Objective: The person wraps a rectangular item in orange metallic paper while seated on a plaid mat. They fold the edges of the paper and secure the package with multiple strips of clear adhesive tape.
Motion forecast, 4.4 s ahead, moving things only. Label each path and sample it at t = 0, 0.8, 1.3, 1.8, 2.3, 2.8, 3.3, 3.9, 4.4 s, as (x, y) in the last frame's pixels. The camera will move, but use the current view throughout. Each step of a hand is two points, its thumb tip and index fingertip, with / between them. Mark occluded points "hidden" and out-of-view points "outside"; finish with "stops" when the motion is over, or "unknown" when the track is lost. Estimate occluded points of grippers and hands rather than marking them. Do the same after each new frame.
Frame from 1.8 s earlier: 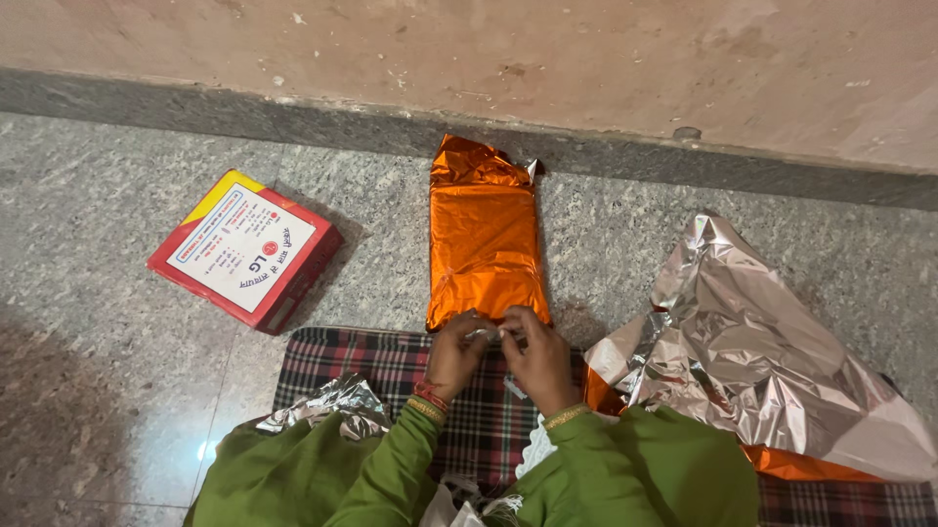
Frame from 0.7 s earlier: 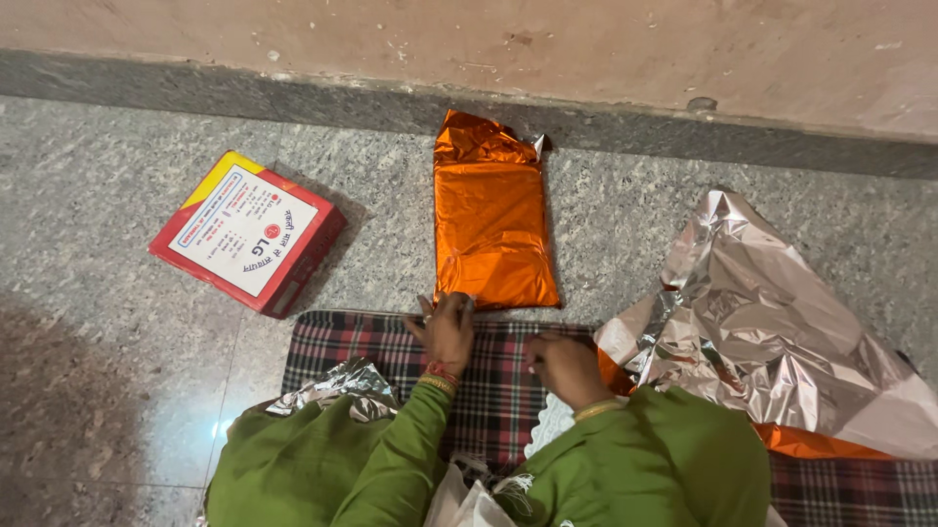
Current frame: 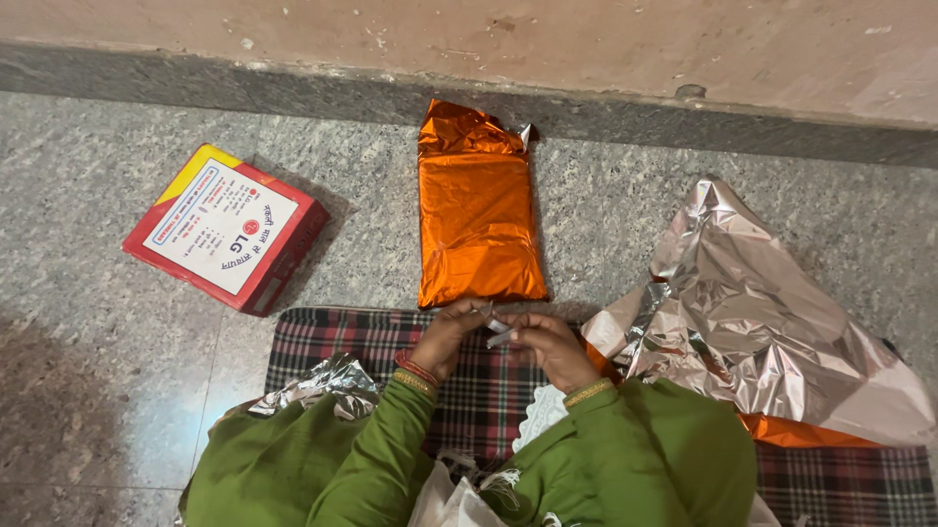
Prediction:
small clear tape roll: (482, 310) (487, 313) (489, 314) (485, 305) (482, 304) (475, 302) (472, 307) (416, 294) (413, 283)
small silver cutting blade: (498, 338) (497, 331) (498, 329) (501, 325) (515, 316) (494, 377) stops
left hand: (484, 313)/(492, 312) (491, 314)/(497, 311) (493, 314)/(499, 313) (486, 305)/(500, 296) (476, 297)/(477, 276) (487, 306)/(469, 270) (458, 292)/(441, 257) (437, 295)/(414, 273) (440, 294)/(413, 271)
right hand: (515, 331)/(514, 332) (508, 321)/(498, 323) (511, 317)/(502, 317) (521, 315)/(506, 313) (537, 317)/(536, 322) (513, 320)/(507, 311) (495, 324)/(490, 314) (528, 303)/(536, 288) (525, 273)/(546, 259)

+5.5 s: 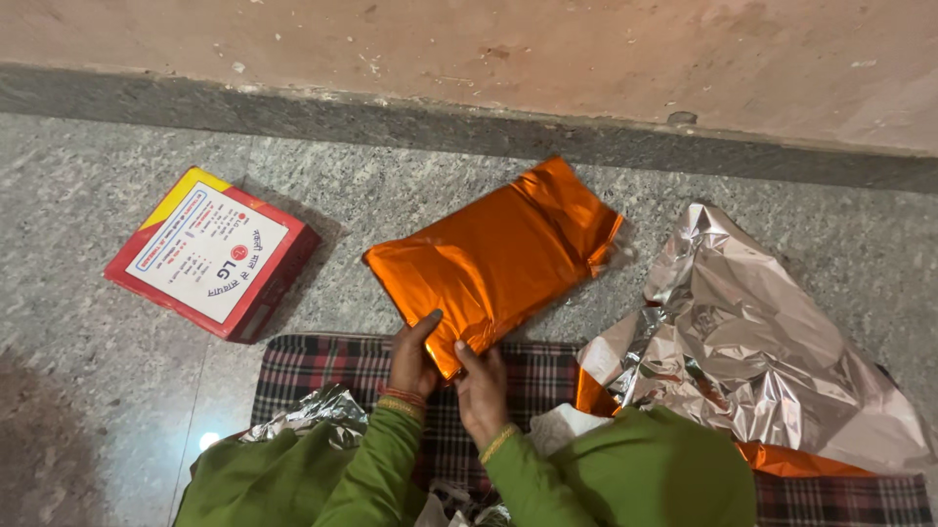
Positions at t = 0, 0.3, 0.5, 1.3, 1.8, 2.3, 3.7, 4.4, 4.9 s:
orange foil-wrapped package: (494, 261) (489, 260) (483, 267) (498, 259) (457, 272) stops
left hand: (427, 311)/(432, 297) (418, 315)/(423, 304) (384, 316)/(394, 300) (440, 325)/(453, 317) (424, 310)/(428, 312) (424, 297)/(424, 298) (501, 373)/(499, 366) (510, 375)/(488, 337) (506, 391)/(501, 351)
right hand: (461, 345)/(468, 324) (491, 333)/(477, 326) (568, 308)/(549, 342) (502, 309)/(488, 302) (483, 312)/(473, 306) (513, 269)/(514, 276) (538, 338)/(537, 336) (543, 340)/(530, 325) (508, 347)/(517, 343)

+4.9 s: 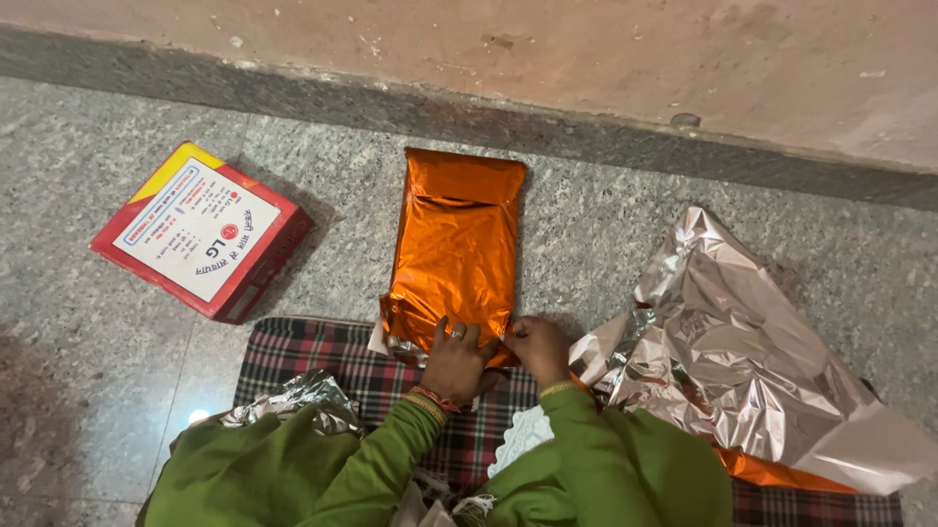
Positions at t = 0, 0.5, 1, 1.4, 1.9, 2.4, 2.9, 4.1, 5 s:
orange foil-wrapped package: (456, 256) (458, 256) (455, 255) (457, 255) (458, 248) (454, 241) (456, 229) stops
left hand: (498, 382)/(494, 342) (481, 367)/(495, 352) (482, 344)/(477, 345) (488, 365)/(486, 343) (472, 339)/(474, 337) (495, 289)/(495, 288) (486, 262)/(487, 267) (507, 275)/(492, 278) (354, 230)/(351, 237)
right hand: (502, 338)/(512, 335) (503, 351)/(516, 343) (491, 356)/(494, 351) (521, 344)/(523, 336) (525, 343)/(530, 313) (521, 299)/(522, 292) (508, 298)/(518, 286) (500, 297)/(507, 281) (507, 283)/(506, 280)

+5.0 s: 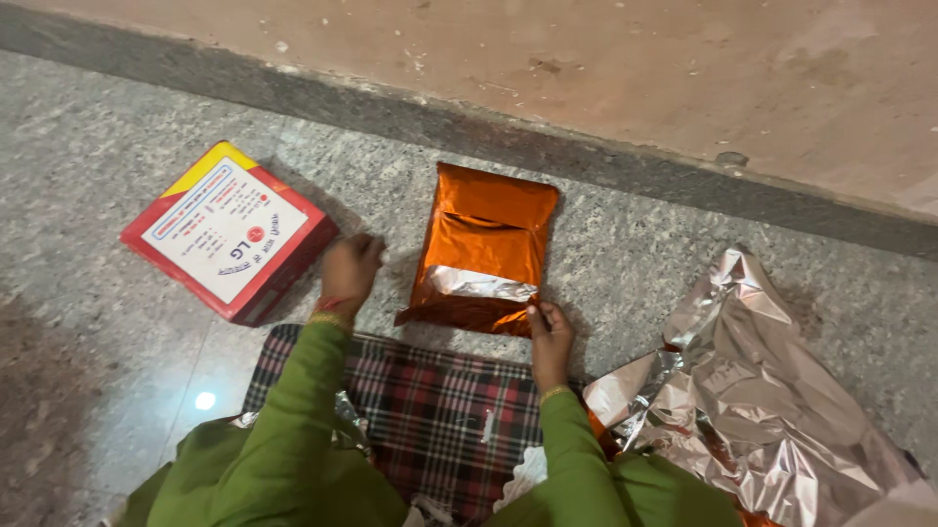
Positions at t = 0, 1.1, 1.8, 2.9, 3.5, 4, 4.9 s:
orange foil-wrapped package: (485, 252) (473, 275) (476, 278) stops
left hand: (383, 241)/(378, 248) (395, 311)/(400, 304) (401, 339)/(386, 340) (407, 374)/(426, 366) (422, 320)/(410, 321) (415, 313)/(400, 319) (413, 335)/(423, 324)
right hand: (532, 309)/(531, 305) (526, 366)/(517, 362) (412, 371)/(407, 359) (410, 383)/(416, 382) (413, 381)/(419, 373) (531, 333)/(543, 328) (528, 346)/(535, 337)

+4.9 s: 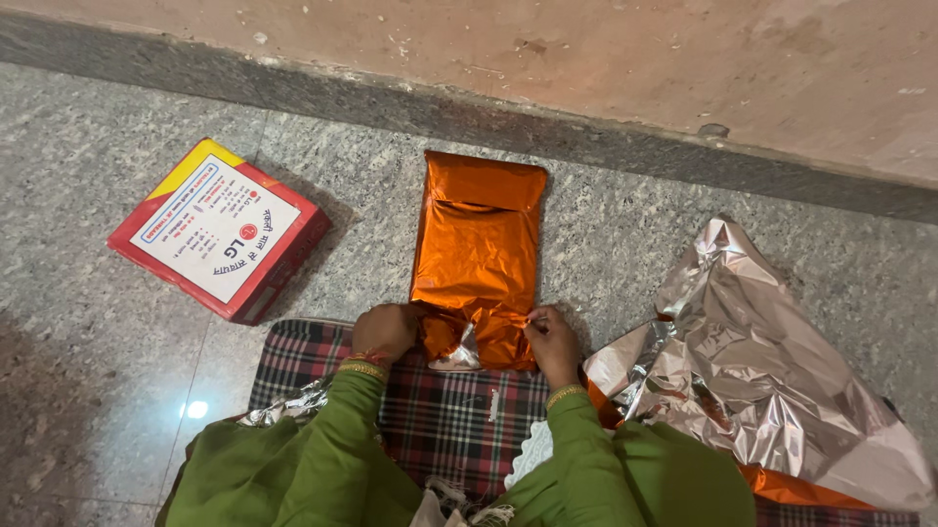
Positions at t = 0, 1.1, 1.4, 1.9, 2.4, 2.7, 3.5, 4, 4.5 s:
small clear tape roll: hidden (459, 311) (480, 331) (493, 339) (504, 346) (504, 349) (492, 356) (463, 338) (462, 374)
small silver cutting blade: (494, 404) (494, 404) (494, 404) (494, 404) (494, 404) (494, 404) (494, 404) (494, 404) (523, 401)
left hand: (415, 322)/(424, 311) (464, 313)/(449, 257) (491, 330)/(485, 277) (498, 354)/(523, 316) (508, 352)/(496, 343) (507, 358)/(508, 346) (501, 370)/(524, 334) (480, 348)/(477, 307) (480, 392)/(471, 338)
right hand: (527, 324)/(533, 315) (537, 318)/(536, 311) (518, 326)/(510, 316) (515, 338)/(512, 336) (522, 332)/(526, 329) (526, 330)/(529, 328) (524, 330)/(526, 320) (512, 411)/(504, 377) (517, 414)/(521, 401)

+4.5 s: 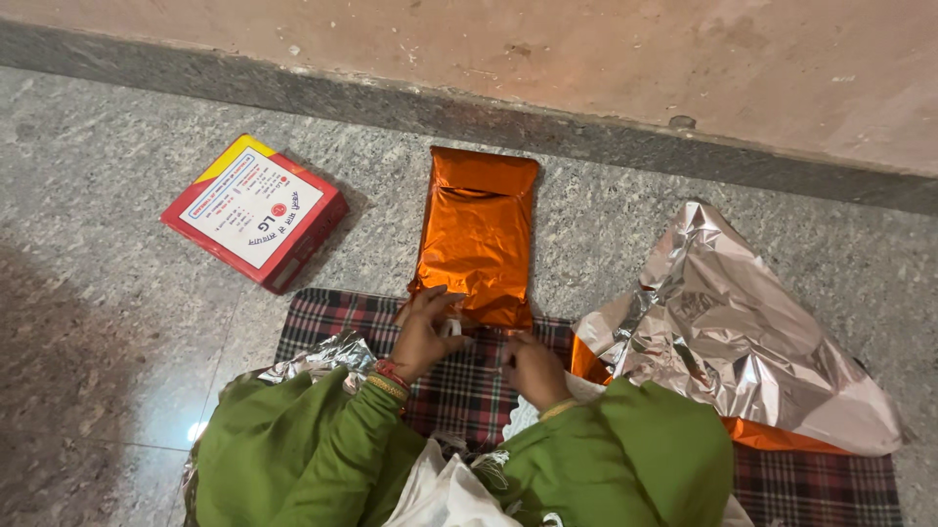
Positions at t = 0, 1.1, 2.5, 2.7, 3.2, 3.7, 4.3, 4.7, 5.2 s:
small clear tape roll: (451, 326) (470, 340) (473, 331) (474, 330) (472, 331) hidden hidden hidden hidden
small silver cutting blade: (510, 360) (487, 337) hidden hidden hidden hidden hidden hidden hidden
left hand: (468, 344)/(460, 295) (480, 357)/(485, 308) (487, 338)/(469, 265) (487, 341)/(473, 266) (485, 341)/(485, 271) (483, 335)/(488, 290) (455, 303)/(443, 268) stops
right hand: (504, 370)/(507, 358) (491, 338)/(496, 336) (493, 321)/(497, 319) (496, 320)/(499, 318) (498, 317)/(502, 300) (524, 306)/(523, 298) (496, 289)/(511, 295) (489, 289)/(500, 292) (488, 293)/(484, 288)

